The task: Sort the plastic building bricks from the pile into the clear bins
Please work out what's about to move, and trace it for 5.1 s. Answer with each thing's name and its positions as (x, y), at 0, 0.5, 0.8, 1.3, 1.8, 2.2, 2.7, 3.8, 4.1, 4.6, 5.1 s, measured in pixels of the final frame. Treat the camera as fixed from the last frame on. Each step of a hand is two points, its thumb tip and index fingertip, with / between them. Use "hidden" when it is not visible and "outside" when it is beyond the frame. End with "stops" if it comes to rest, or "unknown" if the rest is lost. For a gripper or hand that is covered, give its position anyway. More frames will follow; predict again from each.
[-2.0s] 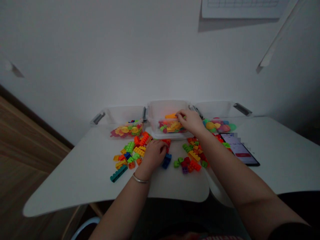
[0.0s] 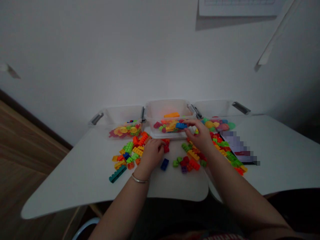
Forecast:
light blue brick: (182, 125) (176, 122) stops
red brick: (166, 149) (166, 149) (166, 149) (166, 149) (166, 149) (175, 147) (185, 129) hidden hidden hidden hidden
left hand: (162, 147)/(166, 147) (162, 147)/(166, 147) (162, 147)/(167, 147) (162, 146)/(166, 145) (158, 145)/(163, 141) (160, 145)/(165, 142) (162, 145)/(166, 143) (162, 146)/(167, 147) stops
right hand: (186, 129)/(183, 124) (179, 116)/(176, 119) (177, 117)/(178, 122) (185, 130)/(181, 131) (172, 150)/(165, 149) (175, 150)/(176, 147) (184, 129)/(184, 126) (187, 115)/(185, 109) (187, 125)/(182, 123) (187, 145)/(180, 144) (185, 145)/(180, 144)

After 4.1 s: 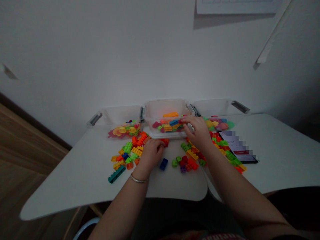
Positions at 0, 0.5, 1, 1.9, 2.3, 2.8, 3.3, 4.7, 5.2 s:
lime green brick: (185, 146) (185, 146) (182, 145) (183, 111) (179, 119) hidden hidden hidden hidden
small green brick: hidden hidden hidden (189, 146) (189, 146) (189, 146) hidden (187, 135) (186, 111)
right hand: (185, 125)/(181, 123) (186, 145)/(179, 143) (184, 145)/(179, 144) (186, 113)/(186, 113) (181, 116)/(178, 119) (181, 114)/(176, 115) (180, 137)/(177, 139) (189, 135)/(184, 133) (186, 109)/(180, 109)

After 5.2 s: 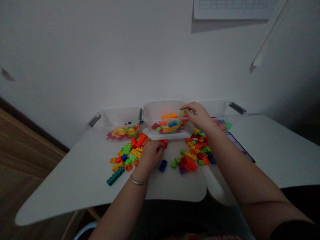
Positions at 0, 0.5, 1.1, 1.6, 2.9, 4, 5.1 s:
small green brick: (186, 112) (180, 119) hidden hidden hidden hidden hidden
long yellow brick: (190, 155) (190, 155) (190, 155) (190, 155) (182, 137) (171, 123) (173, 124)
small lime green brick: (182, 152) (182, 152) (182, 152) (182, 152) (182, 152) (182, 152) (174, 145)
right hand: (185, 111)/(179, 110) (181, 115)/(181, 120) (183, 116)/(178, 113) (191, 151)/(188, 149) (184, 138)/(182, 135) (175, 119)/(174, 119) (177, 148)/(170, 144)

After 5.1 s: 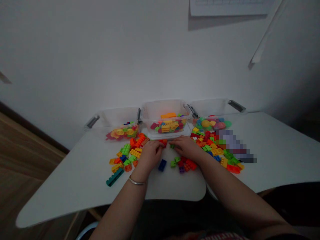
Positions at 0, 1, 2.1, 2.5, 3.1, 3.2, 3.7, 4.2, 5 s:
small lime green brick: (172, 145) (187, 113) hidden hidden hidden hidden hidden hidden hidden
small orange-red brick: (165, 143) (165, 143) (165, 143) (165, 143) (169, 144) (169, 144) (173, 145) (186, 122) (180, 119)
left hand: (161, 147)/(165, 147) (160, 147)/(164, 148) (161, 147)/(165, 143) (162, 147)/(165, 145) (170, 145)/(169, 143) (173, 146)/(174, 144) (166, 147)/(170, 143) stops
right hand: (175, 148)/(168, 144) (187, 115)/(185, 111) (184, 117)/(179, 114) (176, 148)/(172, 147) (177, 145)/(171, 139) (178, 144)/(172, 139) (176, 147)/(169, 143) (185, 124)/(184, 120) (180, 116)/(182, 121)

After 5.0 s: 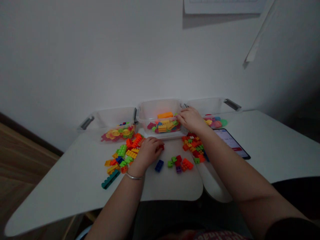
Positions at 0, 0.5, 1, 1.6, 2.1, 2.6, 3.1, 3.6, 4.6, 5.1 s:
dark red brick: (162, 147) (162, 147) (162, 145) (168, 141) (180, 120) (178, 118) hidden hidden hidden hidden
small orange brick: hidden hidden hidden hidden (184, 140) (184, 140) (184, 140) (184, 140) (176, 143) (179, 115)
right hand: (176, 116)/(178, 120) (185, 112)/(179, 111) (167, 148)/(164, 144) (165, 146)/(161, 141) (181, 123)/(178, 116) (181, 116)/(176, 115) (174, 120)/(173, 116) (180, 147)/(178, 141) (176, 144)/(172, 141) (181, 118)/(176, 113)

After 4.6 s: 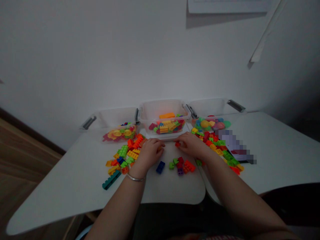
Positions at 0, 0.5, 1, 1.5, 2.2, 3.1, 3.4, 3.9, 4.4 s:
small orange brick: (178, 144) (181, 116) (172, 119) hidden hidden hidden hidden hidden hidden
small bright orange-red brick: hidden hidden (159, 146) (158, 146) (161, 143) (173, 140) (180, 118) (173, 123) (171, 125)
left hand: (161, 149)/(164, 147) (161, 148)/(163, 146) (160, 147)/(162, 146) (159, 146)/(160, 145) stops
right hand: (178, 146)/(174, 143) (184, 119)/(179, 114) (173, 116)/(169, 118) (171, 117)/(169, 118) (169, 144)/(167, 143) (170, 144)/(167, 142) (182, 120)/(179, 118) (169, 123)/(169, 121) (171, 119)/(167, 114)

